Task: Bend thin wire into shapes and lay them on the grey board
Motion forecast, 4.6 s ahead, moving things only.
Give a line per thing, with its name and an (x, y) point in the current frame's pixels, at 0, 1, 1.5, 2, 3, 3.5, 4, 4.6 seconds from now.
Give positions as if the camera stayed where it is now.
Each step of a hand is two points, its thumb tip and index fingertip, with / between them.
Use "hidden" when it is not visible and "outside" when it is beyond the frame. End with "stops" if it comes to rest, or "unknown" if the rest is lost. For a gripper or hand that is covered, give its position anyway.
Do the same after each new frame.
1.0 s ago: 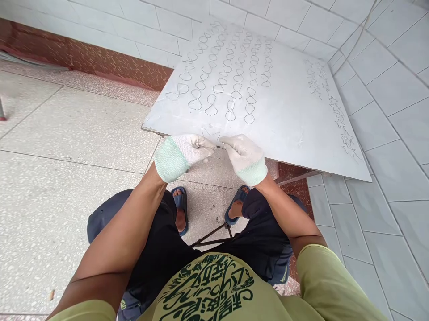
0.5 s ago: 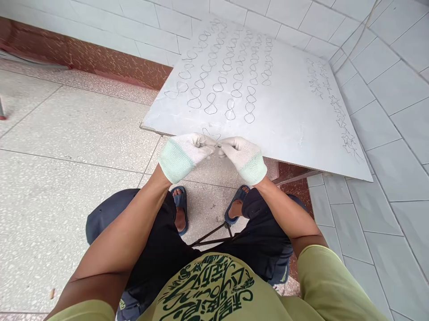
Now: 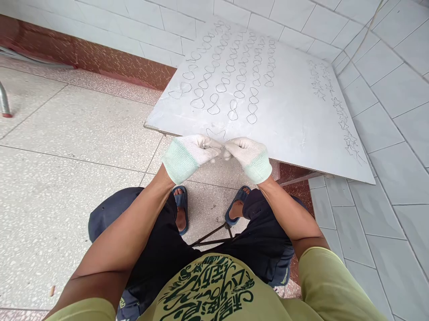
thin bent metal wire: (217, 138) (219, 142) (222, 145) (220, 147) (224, 145) stops
left hand: (221, 154)/(221, 156) (224, 157)/(223, 156) (226, 144)/(223, 152) unknown
right hand: (222, 143)/(224, 157) (224, 146)/(227, 159) (225, 148)/(229, 160) (218, 147)/(228, 161) (227, 144)/(229, 154) (238, 141)/(231, 143) (230, 140)/(228, 152) (224, 144)/(230, 158)

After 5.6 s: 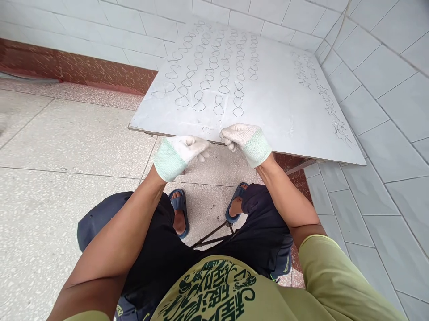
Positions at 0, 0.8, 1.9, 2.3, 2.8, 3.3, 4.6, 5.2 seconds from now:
left hand: (212, 140)/(209, 151) (218, 143)/(214, 151) (220, 147)/(210, 160) (216, 145)/(210, 155) (219, 146)/(210, 156) (216, 145)/(215, 153) (225, 150)/(216, 157) (216, 151)/(211, 156)
right hand: (215, 129)/(224, 139) (216, 129)/(219, 139) (210, 130)/(214, 140) (215, 126)/(218, 137) (216, 140)/(220, 143) (213, 138)/(219, 141) (217, 135)/(215, 141) (218, 134)/(219, 139)

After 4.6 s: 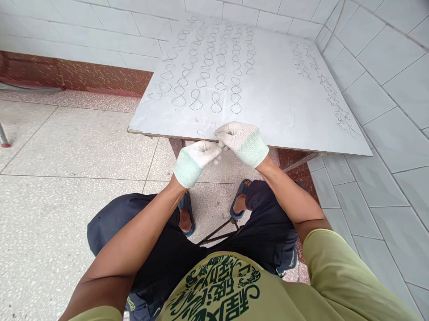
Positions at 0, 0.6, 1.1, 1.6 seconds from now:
left hand: (223, 148)/(216, 155) (215, 149)/(211, 154) (207, 141)/(210, 146) (203, 130)/(207, 147)

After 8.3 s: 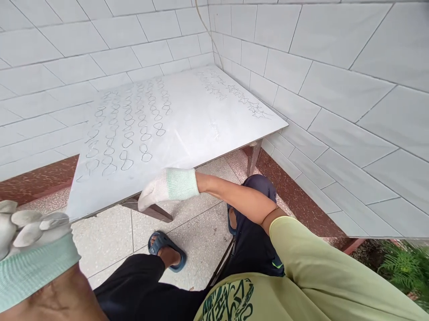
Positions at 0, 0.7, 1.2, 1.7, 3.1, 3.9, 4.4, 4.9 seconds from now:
thin bent metal wire: (129, 202) (119, 208) (132, 191) (152, 197) (137, 213) (150, 214) (152, 211) (160, 209)

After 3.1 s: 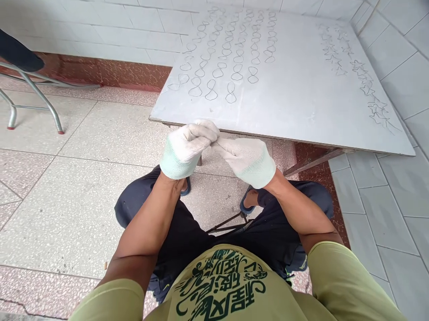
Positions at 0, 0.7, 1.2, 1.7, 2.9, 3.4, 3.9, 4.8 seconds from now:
thin bent metal wire: (216, 143) (223, 151) (223, 149) (225, 151) (223, 140) (222, 136) (220, 135) (219, 132)
left hand: (215, 136)/(207, 142) (221, 150)/(218, 155) (218, 154)/(217, 150) (220, 155)/(212, 155) (218, 151)/(213, 155) unknown
right hand: (208, 149)/(210, 158) (219, 156)/(230, 163) (225, 157)/(224, 160) (228, 152)/(230, 157) (225, 141)/(233, 151) (223, 135)/(231, 145) (219, 138)/(227, 144) (222, 135)/(221, 132)

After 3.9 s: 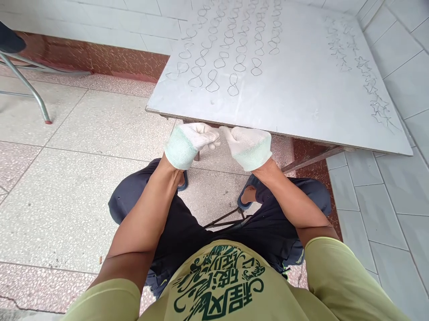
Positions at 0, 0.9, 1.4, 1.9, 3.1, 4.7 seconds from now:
thin bent metal wire: (221, 129) (219, 126) (221, 128) (220, 128) (213, 124) (215, 130)
right hand: (220, 132)/(228, 139) (223, 129)/(221, 126) (224, 132)/(221, 125) (225, 130)/(223, 124) (226, 142)/(216, 124) (229, 138)/(221, 129)

